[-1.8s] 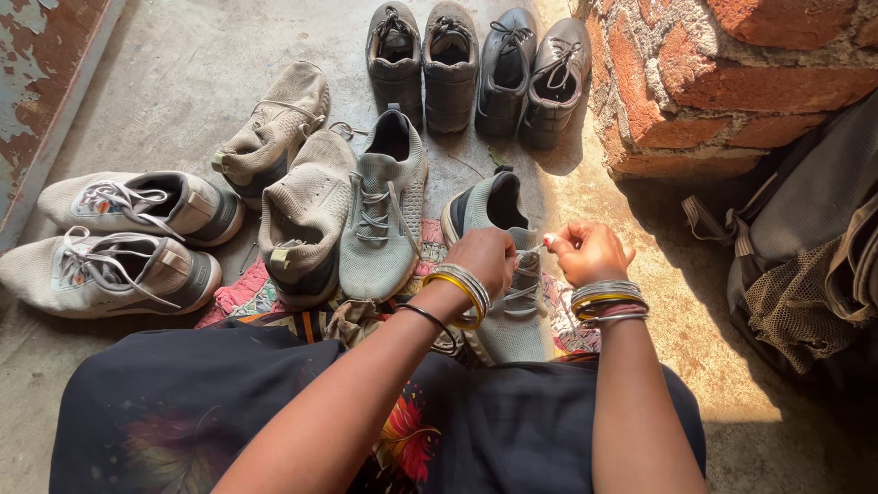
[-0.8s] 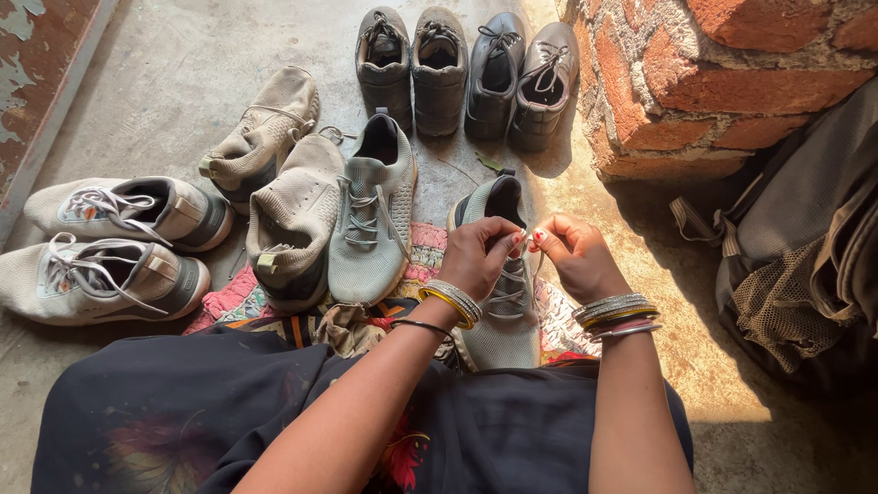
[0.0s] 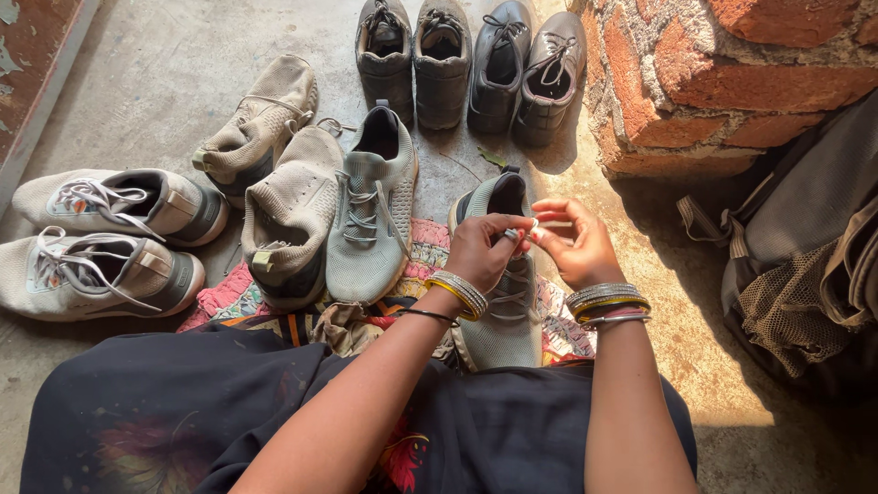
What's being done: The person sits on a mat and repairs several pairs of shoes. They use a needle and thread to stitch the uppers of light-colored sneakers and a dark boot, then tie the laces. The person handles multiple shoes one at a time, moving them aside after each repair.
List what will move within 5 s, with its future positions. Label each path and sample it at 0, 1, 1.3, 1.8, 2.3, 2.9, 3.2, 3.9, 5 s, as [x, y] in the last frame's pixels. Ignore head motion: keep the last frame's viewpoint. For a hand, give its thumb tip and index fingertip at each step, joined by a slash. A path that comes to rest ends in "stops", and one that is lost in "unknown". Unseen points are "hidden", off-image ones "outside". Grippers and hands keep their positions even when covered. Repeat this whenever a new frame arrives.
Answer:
mint green knit sneaker: [502, 274] [492, 275] [492, 277] [495, 276] [497, 273] [502, 277] [510, 274] [498, 258] outside
left hand: [520, 231]/[531, 225] [504, 259]/[510, 248] [504, 253]/[504, 249] [509, 249]/[509, 242] [481, 275]/[468, 274] [477, 272]/[461, 273] [493, 219]/[490, 206] [507, 228]/[495, 222] outside
right hand: [536, 230]/[536, 213] [520, 251]/[518, 246] [515, 256]/[515, 262] [537, 224]/[532, 234] [565, 239]/[560, 241] [575, 247]/[574, 247] [576, 212]/[586, 192] [556, 196]/[550, 177] outside

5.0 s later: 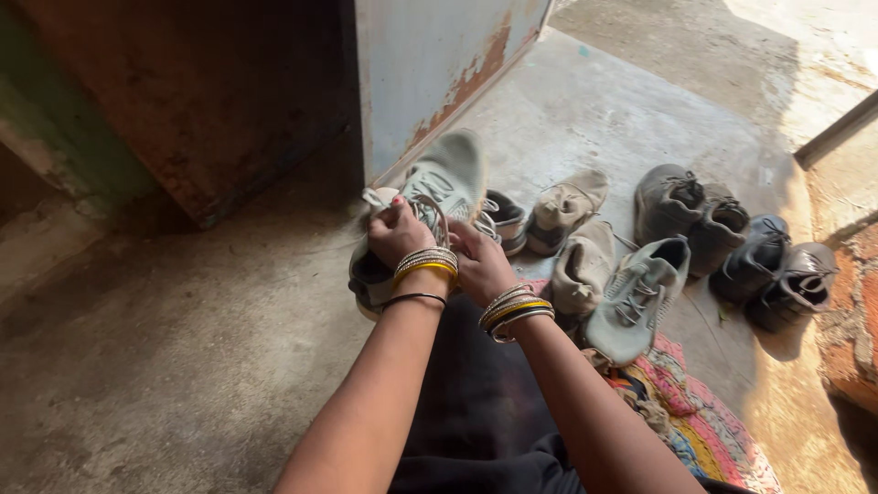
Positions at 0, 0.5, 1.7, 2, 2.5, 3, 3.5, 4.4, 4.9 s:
mint green knit sneaker: [428, 209] [345, 264] [355, 276] stops
mint green knit sneaker: [637, 299] [637, 299] [637, 299] [615, 295] [618, 299] [694, 361] [664, 363] [674, 354] [673, 357]
crumpled brown cloth rag: [634, 395] [634, 395] [634, 395] [631, 406] [650, 351] [665, 382] [666, 364] stops
left hand: [394, 195]/[401, 203] [377, 265]/[390, 261] [616, 348]/[601, 320] [598, 427]/[602, 405] [615, 325]/[608, 331] [625, 320]/[622, 310] [654, 344]/[645, 335] [656, 355]/[659, 347] [661, 351]/[665, 348]
right hand: [440, 253]/[435, 223] [414, 265]/[405, 267] [639, 326]/[632, 323] [624, 315]/[642, 302] [642, 320]/[641, 307] [709, 382]/[703, 359] [682, 364]/[686, 347] [663, 370]/[700, 364] [665, 371]/[678, 369]

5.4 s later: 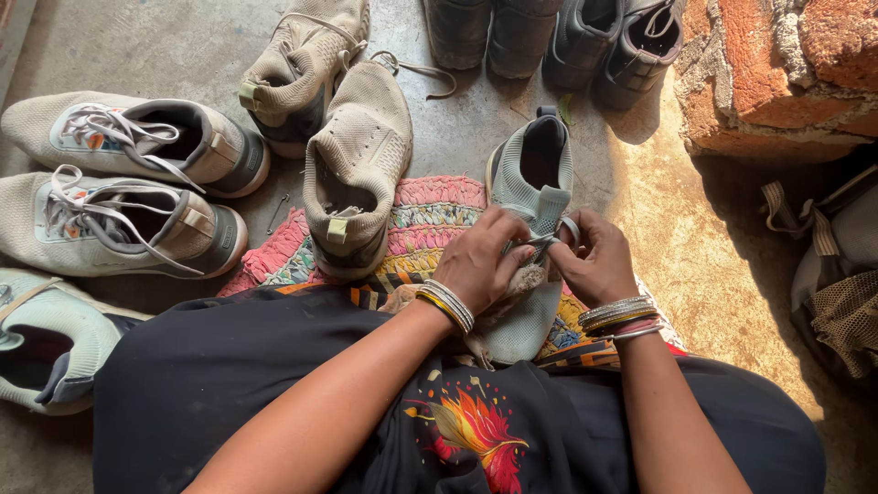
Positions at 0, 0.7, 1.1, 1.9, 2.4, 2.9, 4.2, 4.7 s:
mint green knit sneaker: [527, 236] [516, 242] [513, 251] [526, 166] [553, 136] [578, 122] [481, 256] [489, 257]
left hand: [526, 248]/[519, 237] [510, 219]/[504, 215] [520, 237]/[510, 211] [468, 233]/[467, 227] [484, 222]/[478, 229] [524, 227]/[516, 228] [514, 293]/[501, 280] [515, 284]/[505, 284]
right hand: [551, 243]/[565, 246] [549, 245]/[537, 247] [515, 266]/[523, 226] [539, 265]/[541, 262] [552, 246]/[548, 222] [581, 221]/[578, 201] [525, 276]/[532, 270] [532, 266]/[539, 262]

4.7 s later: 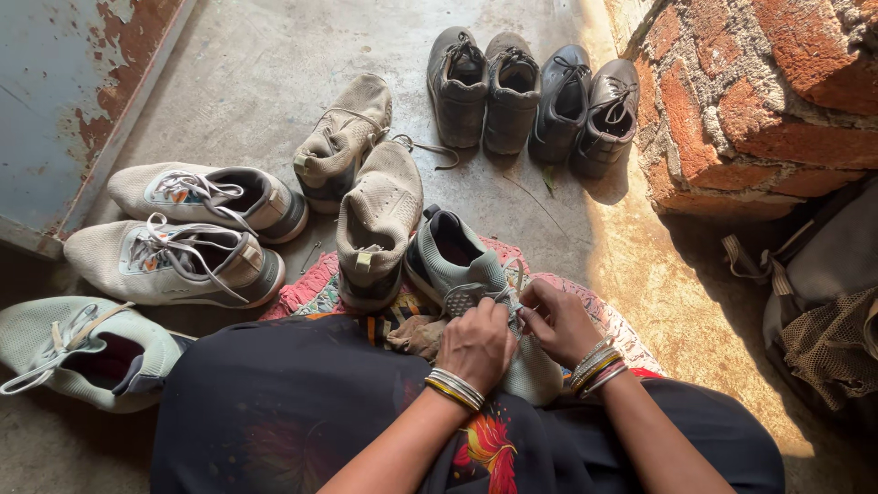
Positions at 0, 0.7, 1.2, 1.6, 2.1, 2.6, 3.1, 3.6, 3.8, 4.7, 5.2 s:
mint green knit sneaker: [483, 299] [482, 298] [483, 302] [484, 296] [481, 293] [477, 302] [470, 298] [465, 296] [465, 296] [468, 304] [495, 307]
left hand: [506, 324]/[498, 324] [496, 319]/[485, 322] [485, 321]/[473, 328] [466, 287]/[489, 290] [473, 306]/[492, 299] [467, 314]/[467, 300] [484, 331]/[458, 299] [476, 327]/[457, 304] [474, 328]/[463, 306] [464, 295]/[461, 295] [480, 294]/[471, 297]
right hand: [522, 310]/[527, 306] [515, 311]/[523, 303] [522, 309]/[529, 306] [523, 306]/[526, 305] [519, 306]/[522, 304] [506, 322]/[516, 309] [496, 329]/[502, 300] [491, 315]/[499, 309] [494, 321]/[497, 313] [484, 297]/[471, 260] [506, 328]/[515, 306]

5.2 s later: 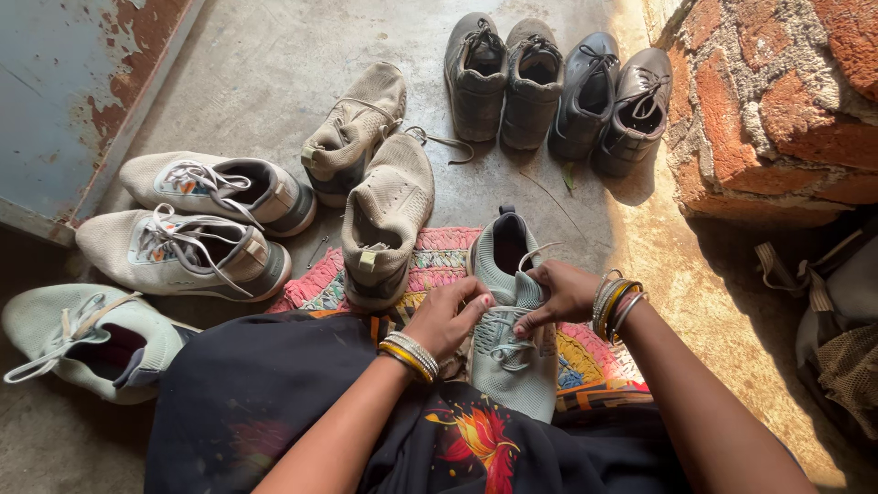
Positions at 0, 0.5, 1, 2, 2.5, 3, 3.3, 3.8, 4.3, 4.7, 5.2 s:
mint green knit sneaker: [510, 313] [518, 313] [528, 320] [514, 333] [508, 334] [518, 338] [516, 337] [527, 347] [520, 341] [526, 342] [531, 335]
left hand: [494, 300]/[485, 302] [503, 267]/[491, 284] [518, 352]/[513, 281] [520, 279]/[504, 281] [520, 289]/[495, 294] [511, 287]/[499, 297] [514, 295]/[482, 298] [514, 289]/[483, 304] [480, 274]/[457, 307] [487, 293]/[481, 306] [494, 311]/[482, 285]
right hand: [521, 334]/[531, 312] [543, 346]/[529, 298] [553, 338]/[541, 331] [539, 343]/[537, 285] [530, 361]/[536, 355] [551, 352]/[549, 345] [557, 363]/[558, 353] [556, 377]/[570, 368] [570, 347]/[590, 353] [568, 338]/[585, 342] [579, 317]/[598, 326]

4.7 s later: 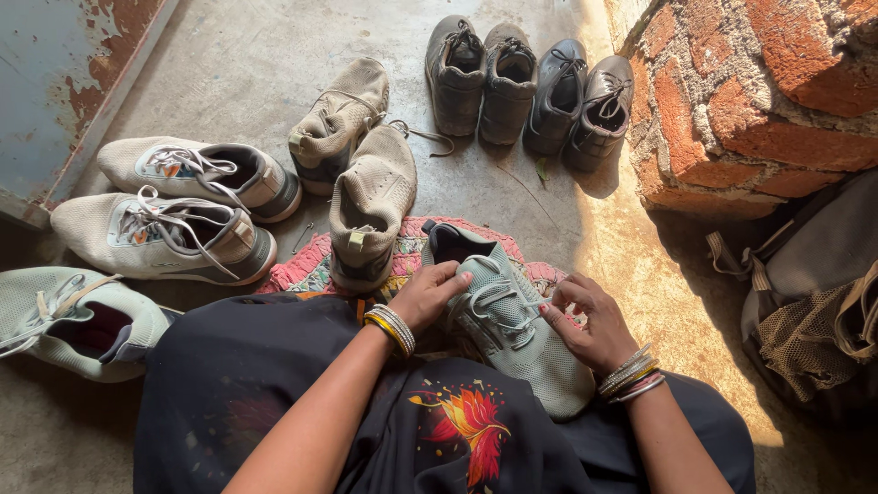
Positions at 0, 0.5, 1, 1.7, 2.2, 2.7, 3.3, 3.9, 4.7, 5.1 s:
mint green knit sneaker: [506, 317] [511, 310] [510, 305] [508, 306] [505, 306] [504, 295] [503, 297] [501, 305] [477, 290] [485, 298]
left hand: [470, 272]/[464, 287] [477, 288]/[466, 265] [505, 299]/[497, 287] [501, 288]/[488, 296] [512, 280]/[511, 288] [522, 314]/[510, 302] [510, 301]/[501, 304] [509, 241]/[502, 258] [498, 294]/[466, 280] [486, 328]/[481, 293]
right hand: [544, 310]/[560, 315] [554, 292]/[571, 301] [529, 316]/[558, 260] [520, 343]/[559, 265] [520, 341]/[549, 274] [517, 341]/[544, 275] [513, 339]/[538, 277] [516, 338]/[525, 293] [502, 311]/[505, 298] [492, 300]/[460, 260]

